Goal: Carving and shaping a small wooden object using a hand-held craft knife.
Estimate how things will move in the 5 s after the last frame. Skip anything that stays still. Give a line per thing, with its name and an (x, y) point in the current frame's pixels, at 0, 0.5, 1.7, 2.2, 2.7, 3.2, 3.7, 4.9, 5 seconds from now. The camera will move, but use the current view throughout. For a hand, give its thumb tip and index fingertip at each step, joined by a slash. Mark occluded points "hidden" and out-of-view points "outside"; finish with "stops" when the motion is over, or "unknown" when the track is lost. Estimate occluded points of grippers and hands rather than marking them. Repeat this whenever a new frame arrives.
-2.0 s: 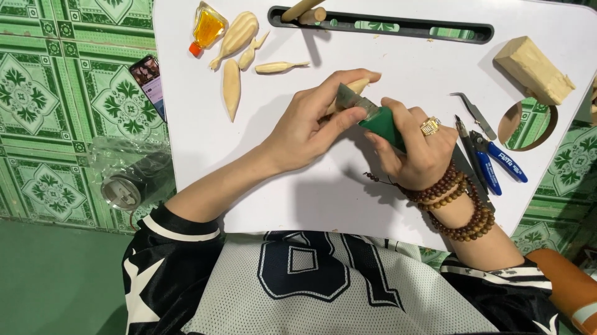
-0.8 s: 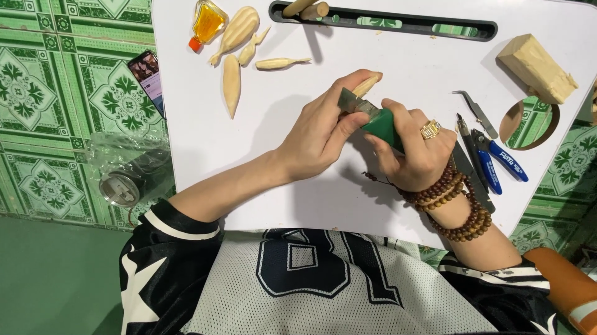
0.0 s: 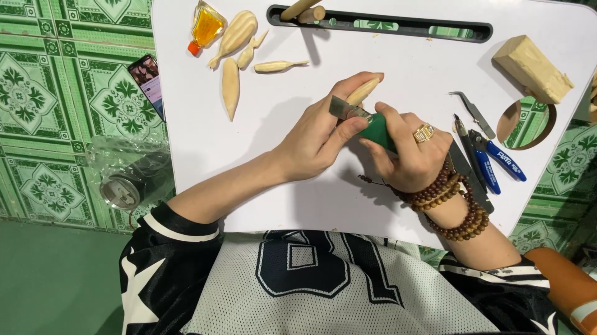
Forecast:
green-handled craft knife: (376, 129) (376, 127) (409, 118) (398, 115) (382, 125) (386, 122) (377, 125) (385, 121) (383, 119)
tapered wooden carving piece: (360, 94) (358, 93) (338, 85) (346, 96) (346, 90) (339, 97) (348, 90) (341, 96) (343, 93)
left hand: (362, 119)/(372, 75) (360, 115)/(372, 74) (343, 91)/(348, 58) (346, 100)/(367, 82) (354, 115)/(359, 81) (362, 111)/(353, 96) (354, 118)/(356, 83) (368, 109)/(357, 88) (366, 111)/(362, 84)
right hand: (366, 145)/(382, 105) (366, 142)/(380, 106) (398, 128)/(412, 101) (383, 123)/(399, 95) (369, 137)/(385, 105) (373, 137)/(392, 100) (365, 137)/(380, 106) (372, 132)/(392, 99) (371, 130)/(389, 98)

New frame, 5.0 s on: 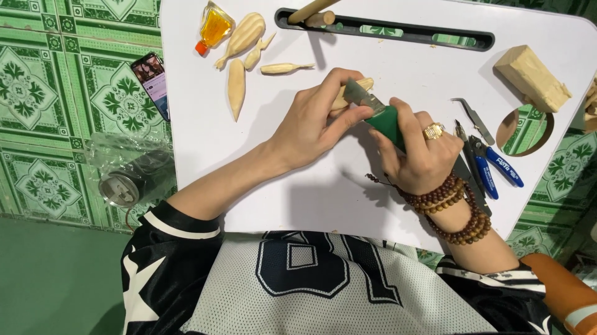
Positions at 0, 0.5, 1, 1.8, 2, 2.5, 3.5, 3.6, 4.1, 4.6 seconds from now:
green-handled craft knife: (385, 121) (387, 123) (401, 114) (383, 125) (386, 120) (387, 121) (406, 113) (404, 114) (382, 127) (383, 126)
tapered wooden carving piece: (348, 95) (352, 96) (346, 87) (365, 91) (357, 92) (351, 97) (344, 86) (343, 86) (349, 94) (354, 94)
left hand: (371, 112)/(367, 87) (368, 112)/(369, 88) (346, 91)/(364, 79) (358, 113)/(371, 81) (361, 112)/(371, 80) (365, 109)/(368, 89) (355, 92)/(351, 79) (352, 89)/(360, 70) (361, 115)/(366, 82) (364, 115)/(365, 91)
right hand: (374, 132)/(392, 101) (375, 136)/(394, 103) (387, 123)/(404, 94) (373, 137)/(390, 104) (375, 132)/(393, 101) (373, 134)/(392, 102) (393, 121)/(407, 98) (391, 123)/(405, 98) (374, 140)/(388, 102) (376, 138)/(391, 101)

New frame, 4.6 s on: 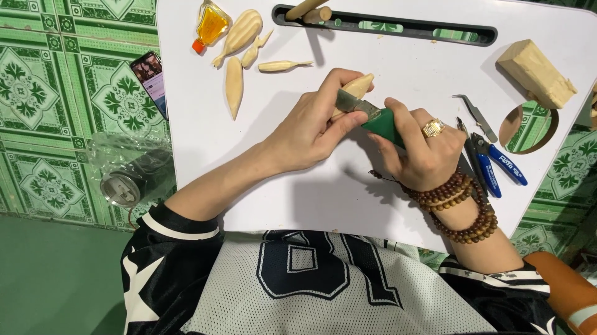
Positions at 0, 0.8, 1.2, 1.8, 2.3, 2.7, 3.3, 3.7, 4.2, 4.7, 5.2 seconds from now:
green-handled craft knife: (382, 125) (384, 125) (380, 125) (380, 126) (383, 125) (414, 114) (408, 120) (397, 128) (382, 132) stops
tapered wooden carving piece: (353, 93) (347, 99) (348, 92) (347, 93) (346, 101) (346, 88) (353, 94) (354, 96) (362, 98) (366, 97) (364, 92)
left hand: (363, 114)/(364, 89) (365, 114)/(356, 100) (362, 116)/(361, 86) (363, 120)/(360, 89) (364, 119)/(353, 102) (348, 96)/(362, 83) (349, 99)/(363, 85) (355, 109)/(373, 76) (361, 126)/(380, 70) (363, 119)/(380, 82) (362, 119)/(377, 67)
right hand: (375, 137)/(391, 99) (375, 138)/(393, 100) (372, 138)/(387, 99) (373, 141)/(387, 100) (374, 138)/(395, 98) (402, 124)/(416, 95) (400, 132)/(403, 107) (389, 139)/(396, 118) (370, 143)/(386, 115) (371, 144)/(393, 110) (369, 142)/(386, 113)

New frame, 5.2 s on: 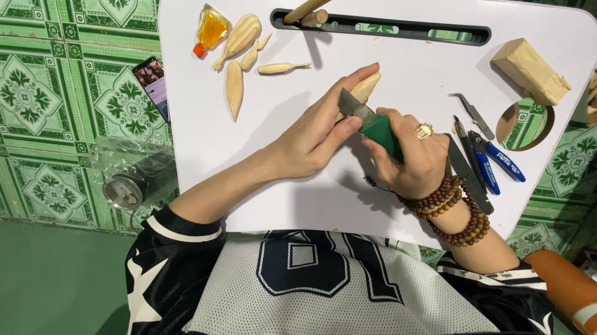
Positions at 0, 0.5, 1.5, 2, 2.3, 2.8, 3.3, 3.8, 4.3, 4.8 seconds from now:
green-handled craft knife: (378, 130) (378, 129) (411, 120) (422, 113) (407, 119) (387, 133) (386, 124) (385, 130) (408, 117) (387, 126)
tapered wooden carving piece: (361, 91) (360, 94) (370, 102) (383, 124) (363, 107) (366, 94) (360, 94) (366, 92) (359, 81) (358, 88)
left hand: (359, 118)/(373, 67) (361, 113)/(371, 75) (363, 114)/(370, 91) (373, 134)/(387, 109) (353, 113)/(374, 98) (361, 120)/(372, 92) (364, 113)/(360, 109) (366, 117)/(365, 100) (351, 92)/(369, 85) (344, 117)/(365, 93)
right hand: (367, 141)/(383, 112) (366, 141)/(387, 109) (389, 131)/(394, 117) (391, 123)/(405, 103) (391, 126)/(406, 102) (376, 144)/(385, 111) (377, 138)/(393, 101) (374, 143)/(389, 105) (393, 127)/(408, 93) (373, 138)/(383, 105)

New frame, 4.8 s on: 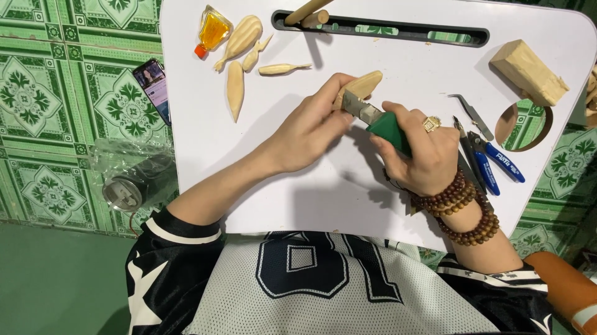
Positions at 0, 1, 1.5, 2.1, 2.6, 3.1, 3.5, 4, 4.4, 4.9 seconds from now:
green-handled craft knife: (387, 128) (404, 116) (387, 131) (382, 137) stops
tapered wooden carving piece: (358, 89) (356, 96) (346, 90) (350, 91) (357, 97) stops
left hand: (345, 119)/(365, 95) (361, 112)/(360, 111) (344, 130)/(354, 108) (360, 123)/(350, 110) (369, 129)/(353, 115) (369, 135)/(352, 113) (370, 142)/(351, 115) (373, 139)/(355, 116) stops
right hand: (373, 139)/(383, 107) (390, 126)/(404, 97) (373, 142)/(384, 111) (375, 148)/(386, 114) (378, 154)/(388, 115) (376, 156)/(384, 118) (372, 155)/(377, 121) (372, 157)/(383, 119) (373, 153)/(378, 119) (373, 154)/(383, 114)

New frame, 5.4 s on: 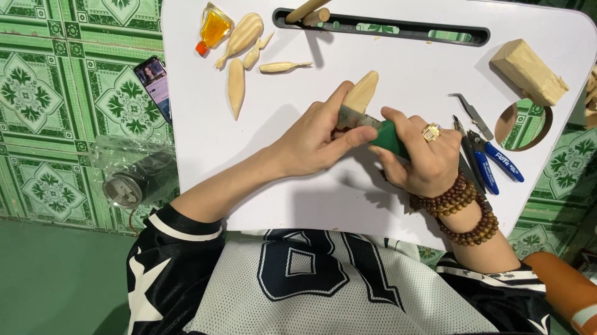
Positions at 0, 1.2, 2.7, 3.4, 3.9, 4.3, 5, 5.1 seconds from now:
green-handled craft knife: (387, 136) (408, 123) (352, 139) (346, 144) (348, 148) (354, 147) (362, 148) (361, 150)
tapered wooden carving piece: (359, 95) (360, 87) (395, 105) (383, 118) (386, 121) (392, 122) (396, 120) (397, 122)
left hand: (375, 132)/(362, 120) (352, 103)/(371, 75) (366, 106)/(369, 126) (362, 118)/(364, 134) (361, 131)/(363, 130) (360, 138)/(371, 134) (371, 153)/(374, 129) (368, 156)/(369, 136)
right hand: (374, 149)/(382, 112) (393, 130)/(403, 98) (401, 110)/(403, 95) (388, 125)/(376, 110) (373, 124)/(370, 107) (372, 119)/(373, 114) (380, 122)/(381, 113) (379, 122)/(383, 113)

